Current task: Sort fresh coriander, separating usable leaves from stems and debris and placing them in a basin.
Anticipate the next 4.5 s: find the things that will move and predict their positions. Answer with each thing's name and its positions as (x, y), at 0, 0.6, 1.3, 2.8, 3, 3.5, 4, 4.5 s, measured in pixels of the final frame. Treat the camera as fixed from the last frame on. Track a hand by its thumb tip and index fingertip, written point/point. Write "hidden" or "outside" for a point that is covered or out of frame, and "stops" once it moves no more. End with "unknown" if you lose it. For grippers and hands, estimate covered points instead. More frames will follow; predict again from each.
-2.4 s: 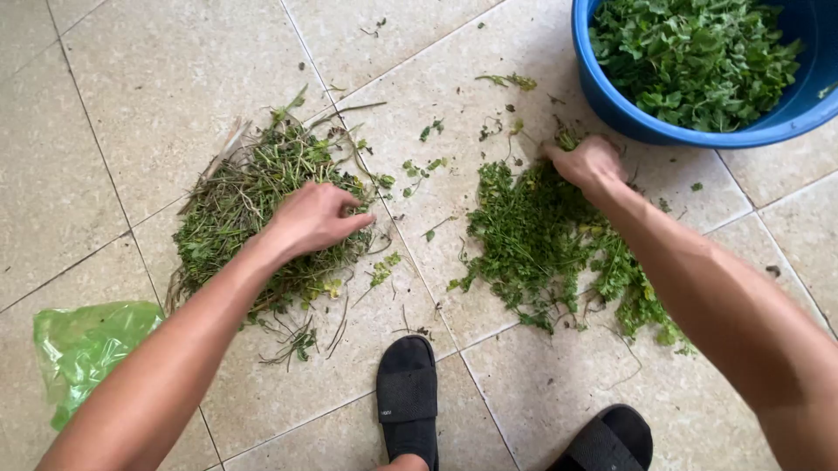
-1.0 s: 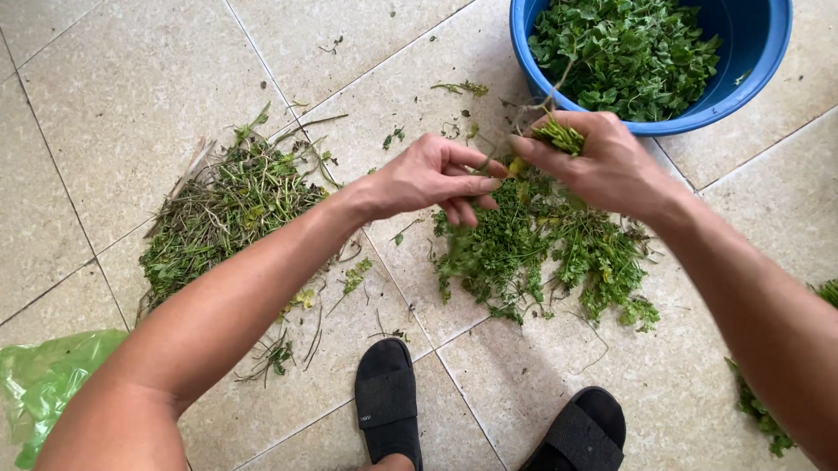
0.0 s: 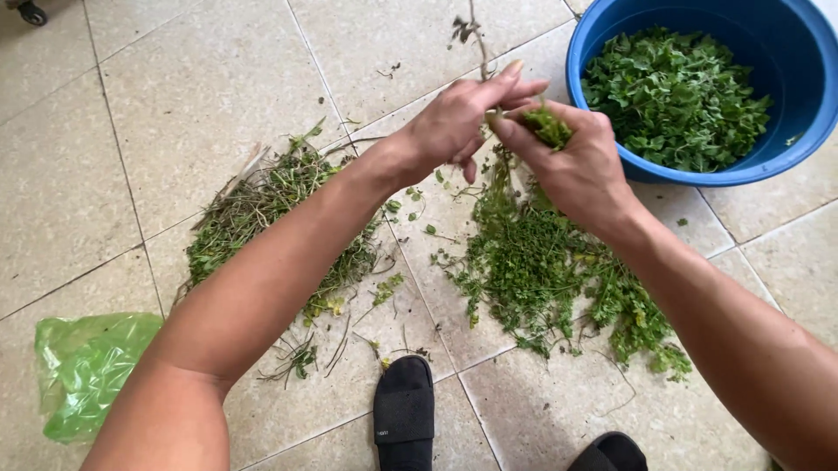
bunch of trimmed coriander: (547, 131) (606, 154) (598, 159) (597, 160) (612, 146) (588, 162) (489, 124) (478, 120)
coriander sprig with long brown root: (487, 85) (540, 119) (538, 111) (534, 105) (529, 91) (493, 76) hidden hidden
left hand: (509, 69)/(537, 89) (547, 50)/(542, 74) (560, 96)/(560, 98) (559, 120)/(560, 105) (549, 104)/(554, 92) (518, 84)/(517, 81) (330, 216)/(322, 215) (384, 174)/(383, 168)
right hand: (506, 129)/(502, 130) (607, 105)/(585, 125) (566, 142)/(563, 144) (578, 149)/(576, 162) (602, 131)/(585, 156) (560, 154)/(546, 168) (476, 133)/(501, 134) (463, 132)/(475, 130)

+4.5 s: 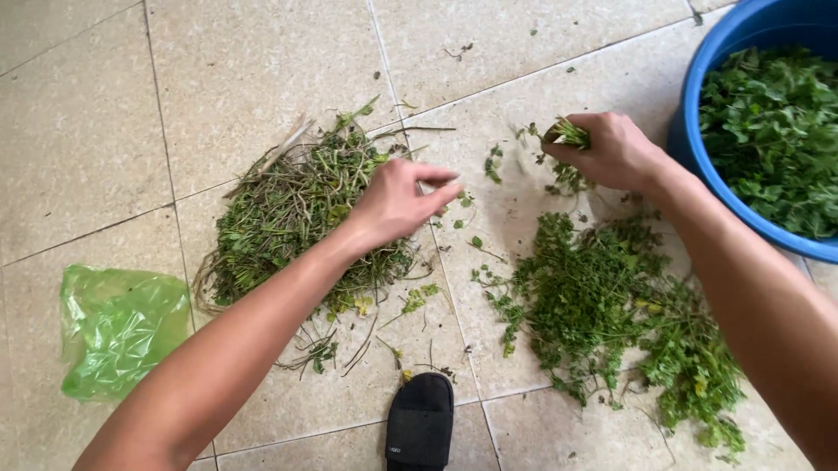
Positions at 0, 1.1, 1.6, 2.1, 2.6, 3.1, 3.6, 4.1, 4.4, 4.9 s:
bunch of trimmed coriander: (567, 139) (762, 249) (740, 219) (684, 241) (689, 245) (756, 283) (730, 334) outside (834, 303) (795, 289)
small coriander sprig: hidden (691, 225) (709, 195) hidden hidden hidden hidden hidden hidden hidden
coriander sprig with pale curved stem: hidden hidden hidden hidden hidden hidden hidden (735, 319) (739, 303) (735, 275)
left hand: (457, 190)/(453, 179) (703, 211)/(693, 216) (693, 185)/(697, 177) (428, 232)/(403, 245) (502, 230)/(494, 236) (519, 229)/(520, 237) (579, 283)/(596, 271) (691, 341)/(720, 301) (739, 272)/(770, 233) (732, 233)/(728, 239)
right hand: (548, 150)/(560, 148) (719, 248)/(687, 247) (718, 212)/(682, 210) (677, 201)/(658, 217) (658, 224)/(649, 241) (705, 285)/(715, 297) (709, 336)/(723, 330) (781, 297)/(755, 286) (773, 298)/(746, 294) (765, 275)/(733, 275)

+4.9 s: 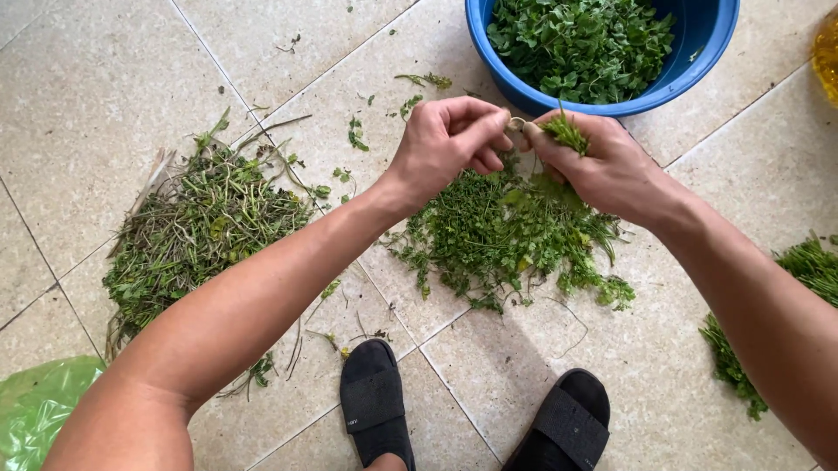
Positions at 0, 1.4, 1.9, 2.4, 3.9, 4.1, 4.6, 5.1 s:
bunch of trimmed coriander: (563, 144) (552, 149) (572, 139) (573, 125) (437, 137) (445, 137) (461, 144) (457, 126)
coriander sprig with yellow leaf: hidden (500, 180) (511, 178) (501, 161) (389, 122) (395, 128) (404, 147) (435, 143)
left hand: (500, 116)/(506, 123) (492, 192)/(498, 140) (436, 199)/(436, 191) (493, 171)/(495, 164) (377, 114)/(390, 134) (393, 121)/(392, 139) (377, 124)/(376, 122) (399, 134)/(396, 120)
right hand: (537, 141)/(525, 152) (514, 169)/(519, 170) (532, 153)/(537, 157) (530, 127)/(526, 140) (399, 136)/(393, 150) (407, 145)/(404, 146) (424, 153)/(420, 156) (451, 132)/(444, 141)

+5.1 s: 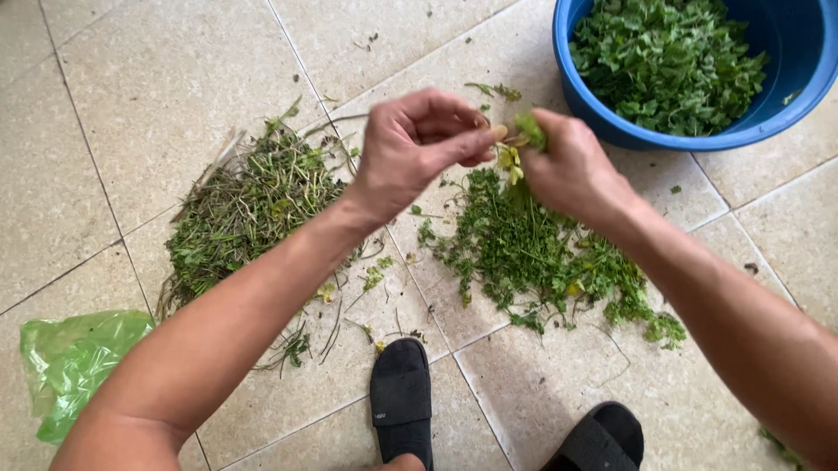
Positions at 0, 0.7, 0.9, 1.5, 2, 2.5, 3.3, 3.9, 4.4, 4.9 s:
bunch of trimmed coriander: (529, 136) (541, 199) (564, 189) (609, 187) (621, 130) (565, 140) (592, 140) (589, 137) (613, 154) (592, 168)
long-stemmed coriander sprig: hidden hidden (536, 192) (562, 174) (540, 137) (547, 138) (540, 131) (550, 130) (549, 119) (567, 123)
left hand: (481, 136)/(478, 122) (403, 200)/(397, 204) (483, 171)/(484, 173) (558, 121)/(583, 89) (546, 82)/(548, 77) (544, 74)/(541, 78) (531, 66)/(528, 69) (534, 62)/(530, 60) (532, 52)/(521, 24) (558, 93)/(553, 82)
right hand: (523, 142)/(513, 150) (527, 214)/(549, 199) (537, 202)/(544, 201) (575, 202)/(560, 200) (583, 125)/(568, 123) (564, 131)/(564, 106) (561, 125)/(543, 141) (557, 117)/(541, 131) (611, 103)/(587, 125) (572, 134)/(561, 158)

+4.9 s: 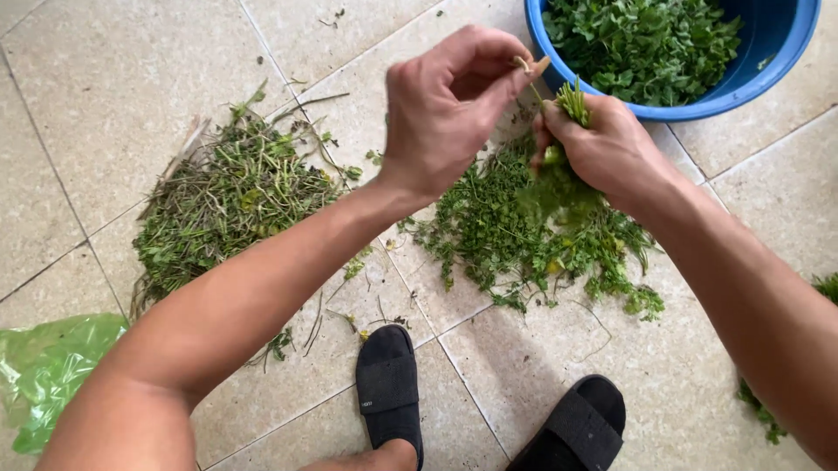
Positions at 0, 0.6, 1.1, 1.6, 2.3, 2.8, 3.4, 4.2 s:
bunch of trimmed coriander: (566, 144) (650, 238) (692, 220) (656, 188) (627, 139) (628, 173) (612, 148) (646, 154)
leafy coriander sprig: hidden hidden hidden (599, 186) (557, 148) (553, 145) (539, 161) (485, 140)
left hand: (526, 66)/(519, 56) (316, 190)/(283, 212) (555, 195)/(585, 164) (595, 185)/(601, 173) (558, 113)/(564, 106) (544, 100)/(562, 79) (550, 127)/(574, 105) (502, 118)/(537, 109)
right hand: (544, 110)/(535, 136) (644, 253)/(679, 254) (639, 218)/(652, 228) (609, 166)/(612, 184) (586, 128)/(577, 138) (585, 139)/(568, 153) (574, 140)/(566, 158) (584, 150)/(592, 177)

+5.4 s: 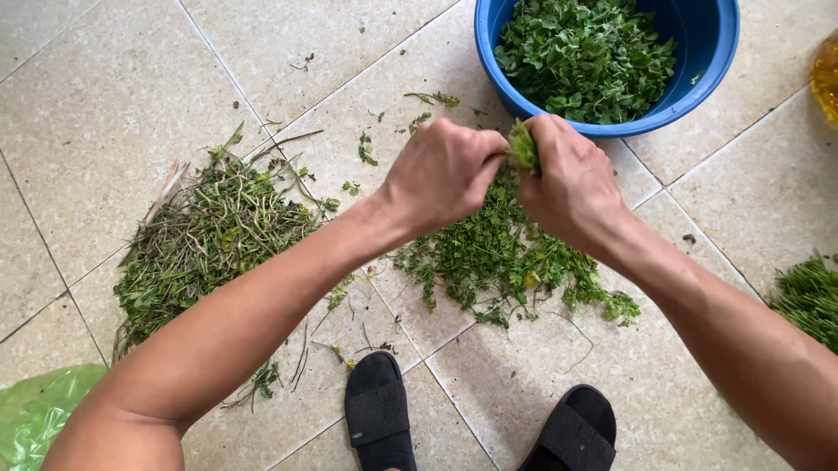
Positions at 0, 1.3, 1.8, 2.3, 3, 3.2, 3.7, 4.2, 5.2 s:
bunch of trimmed coriander: (524, 148) (577, 233) (585, 178) (567, 181) (548, 175) (561, 167) (593, 204) (587, 206) (559, 182)
coriander sprig with thin root: hidden hidden (526, 202) (515, 162) (512, 134) (517, 122) (346, 163) hidden hidden
left hand: (493, 153)/(492, 160) (455, 225)/(447, 225) (529, 192)/(527, 187) (510, 154)/(518, 143) (503, 131)/(502, 135) (509, 121)/(510, 125) (335, 169)/(333, 171) (414, 203)/(418, 193) (506, 127)/(501, 127)
right hand: (528, 155)/(533, 145) (566, 234)/(575, 235) (543, 188)/(546, 190) (533, 184)/(528, 194) (517, 171)/(507, 182) (537, 149)/(521, 166) (573, 193)/(573, 212) (569, 220)/(596, 222) (528, 182)/(520, 196)

